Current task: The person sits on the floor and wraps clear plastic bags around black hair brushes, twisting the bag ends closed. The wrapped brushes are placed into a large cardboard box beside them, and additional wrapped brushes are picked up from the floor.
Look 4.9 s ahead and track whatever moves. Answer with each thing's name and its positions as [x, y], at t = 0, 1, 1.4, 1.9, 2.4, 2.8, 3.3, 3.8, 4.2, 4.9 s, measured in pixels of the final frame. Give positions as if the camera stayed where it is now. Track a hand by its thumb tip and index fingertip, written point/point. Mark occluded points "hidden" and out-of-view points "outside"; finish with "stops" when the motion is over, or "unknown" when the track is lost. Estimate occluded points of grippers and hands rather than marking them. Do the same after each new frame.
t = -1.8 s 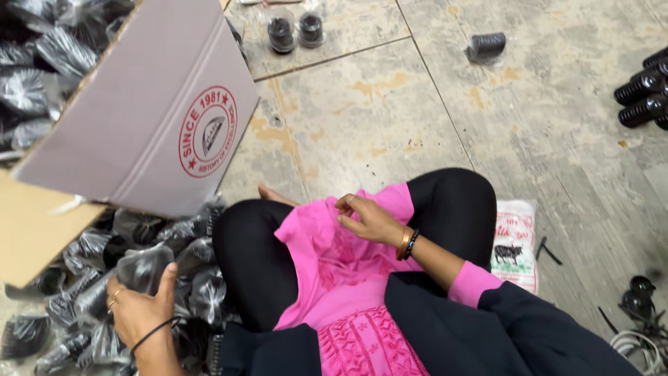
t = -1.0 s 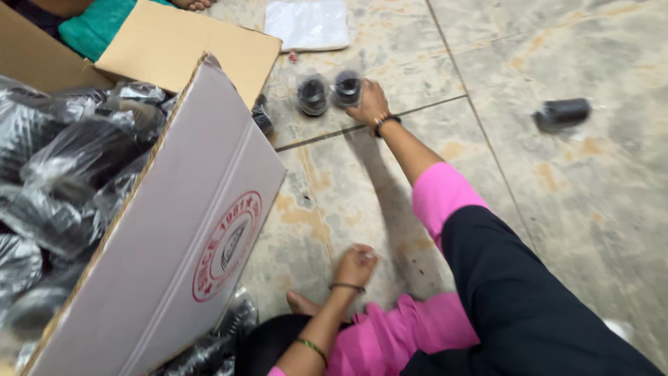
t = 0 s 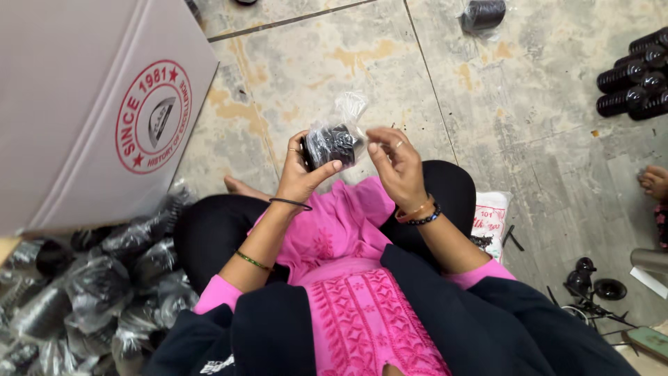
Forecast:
black brush in clear bag: [332, 146] [351, 221] [352, 227] [353, 223] [352, 221] [348, 226] [344, 231] stops
left hand: [339, 164]/[313, 131] [318, 176]/[342, 168] [320, 182]/[343, 170] [322, 185]/[330, 183] [318, 181]/[334, 179] [314, 183]/[336, 185] [310, 181]/[339, 192] [310, 185]/[338, 195] [309, 182]/[338, 201] [305, 183]/[337, 200]
right hand: [374, 148]/[369, 136] [360, 202]/[367, 180] [352, 210]/[366, 182] [354, 209]/[368, 183] [355, 206]/[365, 179] [352, 208]/[362, 184] [347, 216]/[345, 198] [347, 218]/[346, 199] [346, 217]/[348, 198] [340, 226]/[344, 202]

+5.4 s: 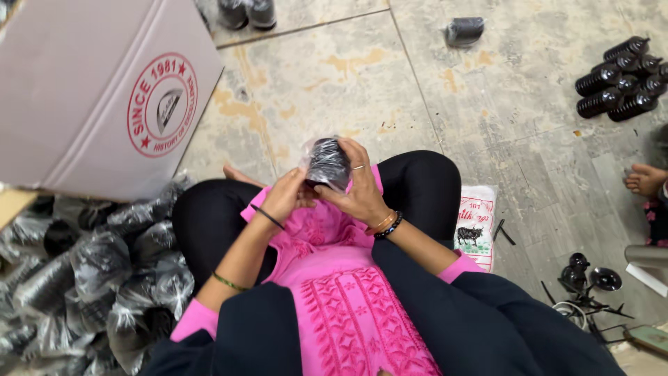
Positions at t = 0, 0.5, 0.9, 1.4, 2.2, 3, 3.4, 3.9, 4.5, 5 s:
black brush in clear bag: [328, 164] [350, 156] [353, 148] [329, 172] [364, 135] [392, 142] [394, 140] [396, 139] stops
black brush in clear bag: [261, 12] [261, 12] [261, 12] [261, 12] [261, 12] [261, 12] [261, 12] outside [293, 110] [322, 155]
left hand: [301, 167]/[315, 174] [329, 169]/[323, 158] [338, 189]/[322, 170] [331, 193]/[333, 186] [314, 173]/[313, 168] [307, 155]/[301, 150] [294, 116]/[290, 117] [318, 130]/[317, 129] [284, 101]/[284, 107] [329, 149]/[316, 140]
right hand: [319, 191]/[340, 141] [343, 174]/[353, 139] [344, 160]/[359, 134] [320, 188]/[323, 158] [356, 125]/[360, 118] [388, 151]/[402, 124] [304, 81]/[319, 51] [247, 9]/outside [313, 63]/[301, 38] [239, 23]/outside

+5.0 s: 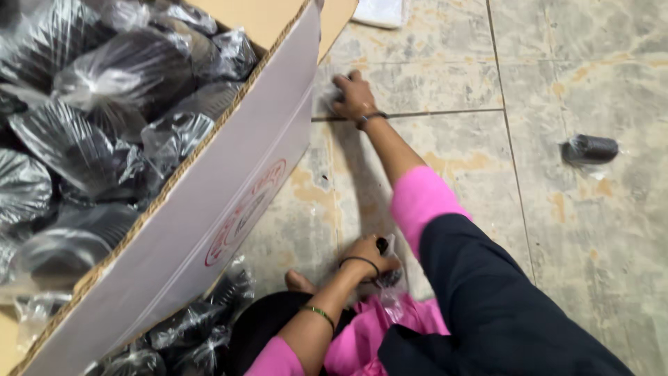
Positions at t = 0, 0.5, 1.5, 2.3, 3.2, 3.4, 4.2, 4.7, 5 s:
black brush in clear bag: [339, 96] [425, 259] outside outside outside outside outside outside outside
black brush in clear bag: [386, 266] [365, 264] [376, 302] stops
left hand: [397, 265]/[380, 241] [380, 274]/[356, 221] outside/[379, 356] outside outside outside outside/[378, 355] outside outside
right hand: [330, 103]/[329, 74] [438, 258]/[435, 234] outside outside outside outside outside outside outside/[417, 360]

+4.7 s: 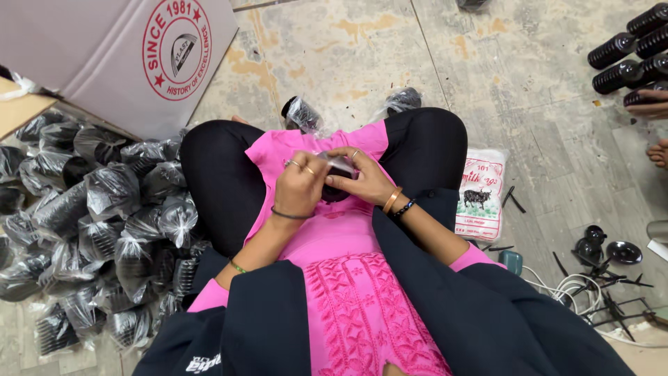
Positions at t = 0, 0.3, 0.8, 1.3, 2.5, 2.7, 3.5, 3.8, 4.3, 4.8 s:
black brush in clear bag: [336, 180] [343, 176] [342, 182] [346, 188] [336, 179] [325, 192] [341, 193] [341, 195] [335, 197] [333, 174]
left hand: [325, 170]/[322, 168] [328, 175]/[328, 171] [322, 172]/[322, 168] [345, 200]/[346, 173] [318, 183]/[305, 187] [303, 158]/[307, 169] [337, 180]/[327, 182] [333, 180]/[326, 181] stops
right hand: [329, 180]/[332, 154] [339, 172]/[344, 156] [346, 170]/[344, 165] [361, 172]/[358, 168] [367, 170]/[369, 165] [356, 181]/[359, 176] [343, 175]/[343, 163] [340, 186]/[340, 179] [339, 190]/[339, 186] [338, 182]/[341, 172]

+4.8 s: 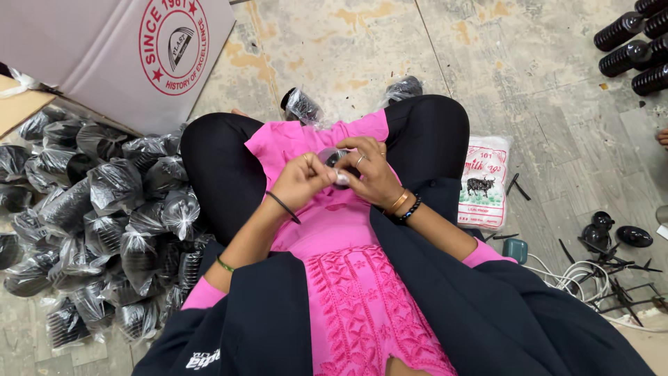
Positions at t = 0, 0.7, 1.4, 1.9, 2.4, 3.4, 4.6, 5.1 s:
black brush in clear bag: [334, 165] [331, 157] [341, 168] [336, 176] [324, 171] [329, 145] [327, 174] [262, 123]
left hand: [330, 171]/[323, 173] [311, 152]/[310, 160] [328, 164]/[325, 166] [334, 163]/[330, 161] [321, 159]/[314, 151] [322, 156]/[318, 145] [320, 156]/[315, 150] [243, 134]/[238, 134]
right hand: [339, 173]/[342, 163] [340, 168]/[345, 167] [336, 176]/[334, 171] [341, 164]/[338, 150] [329, 161]/[332, 156] [331, 161]/[333, 156] [330, 161]/[331, 156] [284, 132]/[288, 127]

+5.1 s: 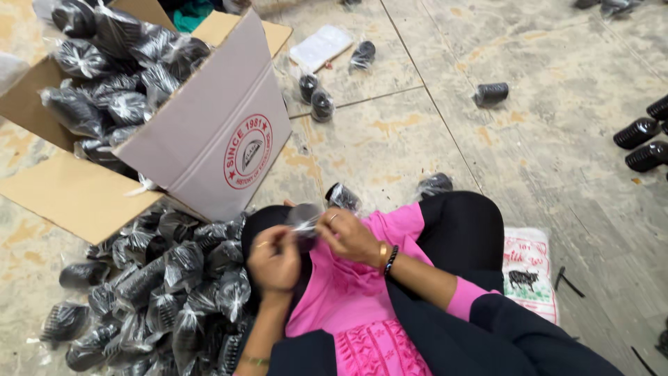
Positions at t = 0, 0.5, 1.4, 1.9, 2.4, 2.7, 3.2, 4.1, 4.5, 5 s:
black brush in clear bag: [305, 222] [185, 256] [211, 261] stops
black brush in clear bag: [343, 197] [343, 197] [371, 211] [377, 234] [373, 250] [359, 267] [367, 247] [365, 266] [388, 267] [373, 265]
left hand: [288, 232]/[284, 232] [179, 253]/[177, 252] [359, 211]/[350, 197] [355, 232]/[348, 229] [345, 270]/[346, 263] [369, 260]/[370, 254] [352, 257]/[344, 249] [346, 247]/[342, 256] [364, 246]/[363, 250] [372, 248]/[361, 251]
right hand: [322, 229]/[326, 226] [379, 194]/[383, 193] [372, 208]/[368, 186] [375, 241]/[370, 205] [376, 281]/[370, 238] [373, 284]/[360, 248] [400, 248]/[401, 239] [392, 241]/[396, 236] [381, 254]/[380, 247] [377, 261]/[375, 239]

